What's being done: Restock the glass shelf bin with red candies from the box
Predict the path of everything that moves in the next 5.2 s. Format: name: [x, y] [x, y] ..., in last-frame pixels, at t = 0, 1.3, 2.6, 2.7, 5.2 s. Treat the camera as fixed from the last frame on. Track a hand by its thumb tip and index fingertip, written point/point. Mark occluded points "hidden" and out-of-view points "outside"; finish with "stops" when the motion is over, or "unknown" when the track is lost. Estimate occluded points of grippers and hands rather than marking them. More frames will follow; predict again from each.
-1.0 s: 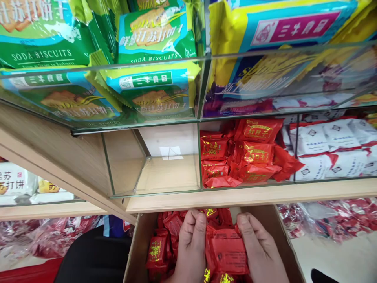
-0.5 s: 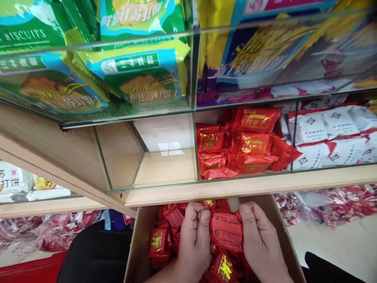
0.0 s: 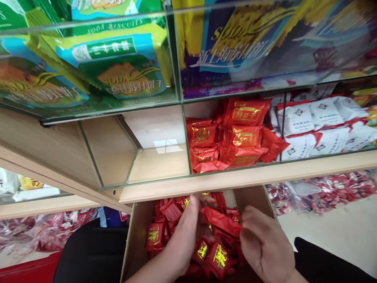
red candy packets with gold print: [221, 222] [206, 139] [219, 139] [219, 139] hidden
red candy packets with gold print: hidden hidden [198, 256] [198, 256] [202, 149]
right hand: [236, 223]/[236, 237] [211, 138]/[202, 128] [204, 244]/[201, 244] [203, 246]/[199, 244] [207, 140]/[195, 139]

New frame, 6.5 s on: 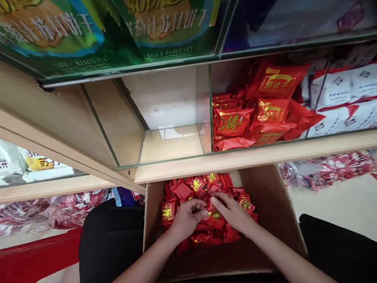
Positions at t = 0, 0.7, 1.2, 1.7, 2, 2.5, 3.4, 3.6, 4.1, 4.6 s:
red candy packets with gold print: [214, 214] [208, 212] [220, 206] [232, 120] stops
red candy packets with gold print: hidden hidden hidden hidden hidden hidden [213, 222] [214, 212] [212, 202] [213, 200]
left hand: [210, 211]/[207, 207] [199, 198]/[201, 199] [203, 193]/[213, 190] [226, 147]/[227, 120] [229, 142]/[230, 115] [218, 201]/[244, 188] [206, 226]/[207, 208] [211, 202]/[212, 204] [201, 187]/[206, 193] [210, 198]/[209, 192]
right hand: [213, 198]/[212, 197] [212, 191]/[211, 203] [226, 213]/[222, 199] [244, 118]/[238, 108] [247, 118]/[238, 103] [243, 198]/[239, 199] [221, 225]/[221, 220] [214, 199]/[214, 201] [223, 187]/[224, 201] [218, 202]/[218, 202]

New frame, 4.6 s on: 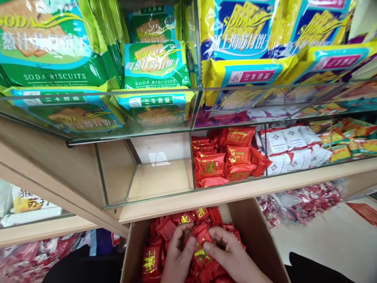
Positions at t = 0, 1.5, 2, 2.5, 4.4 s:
right hand: [205, 245]/[205, 245] outside outside outside/[225, 276] [272, 213]/[260, 230]

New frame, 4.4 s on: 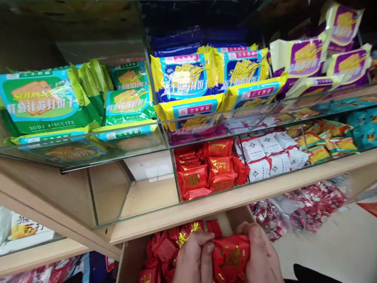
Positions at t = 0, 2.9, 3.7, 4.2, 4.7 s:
left hand: [208, 240]/[214, 235] [192, 157]/[196, 154] [190, 157]/[193, 156] unknown
right hand: [252, 221]/[244, 239] [219, 250]/[222, 261] [219, 273]/[216, 260] [207, 254]/[207, 246] [207, 256]/[205, 249]

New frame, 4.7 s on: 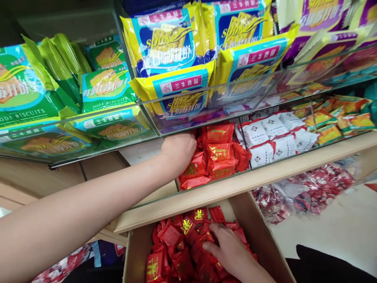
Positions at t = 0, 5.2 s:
right hand: [209, 242]/[207, 235] [218, 278]/[210, 268]

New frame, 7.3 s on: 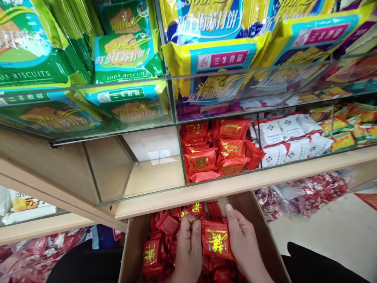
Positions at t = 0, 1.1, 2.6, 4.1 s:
red candy packets with gold print: [216, 239] [206, 233] hidden [199, 136]
left hand: [198, 221]/[201, 229] [204, 240]/[203, 214] [199, 134]/[200, 131] unknown
right hand: [225, 209]/[223, 226] [237, 205]/[235, 222] [220, 215]/[223, 233] unknown

